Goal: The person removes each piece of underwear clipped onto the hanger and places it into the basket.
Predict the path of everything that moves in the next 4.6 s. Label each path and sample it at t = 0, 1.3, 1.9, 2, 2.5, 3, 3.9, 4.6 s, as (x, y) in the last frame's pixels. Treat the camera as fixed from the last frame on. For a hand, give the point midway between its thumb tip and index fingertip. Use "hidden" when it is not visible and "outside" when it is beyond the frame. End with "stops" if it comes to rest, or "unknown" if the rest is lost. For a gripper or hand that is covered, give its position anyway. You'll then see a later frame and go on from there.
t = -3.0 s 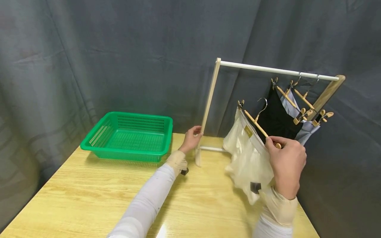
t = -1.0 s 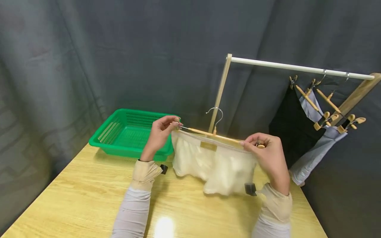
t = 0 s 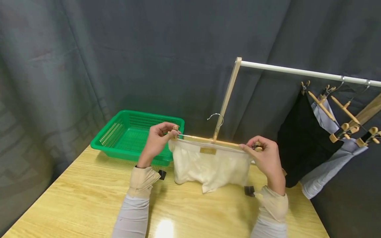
cream underwear: (210, 165) (210, 165) (212, 166) (211, 167) (209, 165) (214, 170) (220, 175) (220, 175)
wooden clip hanger: (214, 141) (220, 140) stops
left hand: (179, 130) (183, 128) (183, 135) (183, 135) (182, 132) (182, 131) (186, 128) (200, 134)
right hand: (248, 148) (227, 142) stops

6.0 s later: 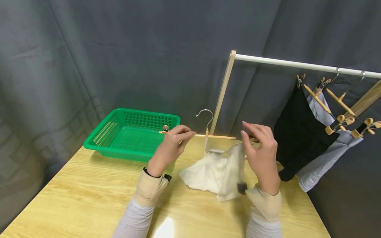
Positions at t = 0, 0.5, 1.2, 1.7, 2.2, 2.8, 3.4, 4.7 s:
wooden clip hanger: (207, 136) (207, 135) (205, 135) (205, 135) (204, 135) (205, 135) (204, 135) (215, 139)
left hand: (197, 137) (196, 136) (194, 136) (194, 135) (194, 135) (194, 136) (194, 136) (206, 139)
right hand: (245, 128) (251, 128) (244, 132) (246, 136) (246, 137) (245, 137) (244, 131) (223, 143)

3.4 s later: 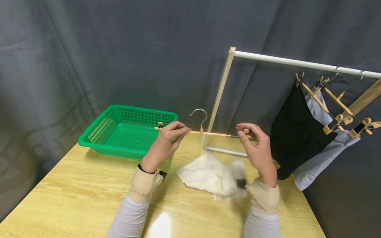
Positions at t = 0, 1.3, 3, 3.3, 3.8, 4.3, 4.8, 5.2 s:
cream underwear: (212, 177) (212, 177) (223, 187) (215, 190) (213, 187) (206, 182) (197, 186) (190, 184)
wooden clip hanger: (201, 133) (212, 137) (227, 136) (226, 137) (228, 137) (231, 138) (235, 142) (239, 148)
left hand: (191, 134) (203, 137) (224, 180) (214, 179) (221, 171) (212, 174) (203, 175) (197, 171)
right hand: (241, 130) (220, 142) (233, 140) (232, 140) (234, 141) (237, 142) (242, 146) (247, 153)

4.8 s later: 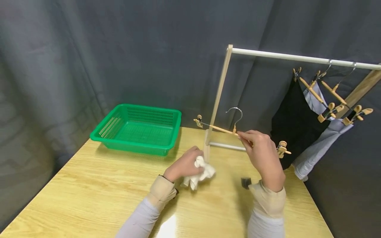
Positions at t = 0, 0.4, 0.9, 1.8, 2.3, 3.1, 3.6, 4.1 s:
cream underwear: (199, 173) (193, 168) (187, 160) (176, 149) (170, 143) (162, 131) (155, 126) (150, 128)
wooden clip hanger: (234, 134) (238, 138) (247, 137) (253, 129) (256, 119) (261, 96) (263, 87) (261, 81)
left hand: (205, 167) (199, 162) (193, 153) (181, 142) (176, 133) (165, 120) (157, 116) (153, 120)
right hand: (241, 137) (246, 143) (255, 142) (261, 132) (264, 122) (270, 99) (272, 90) (270, 83)

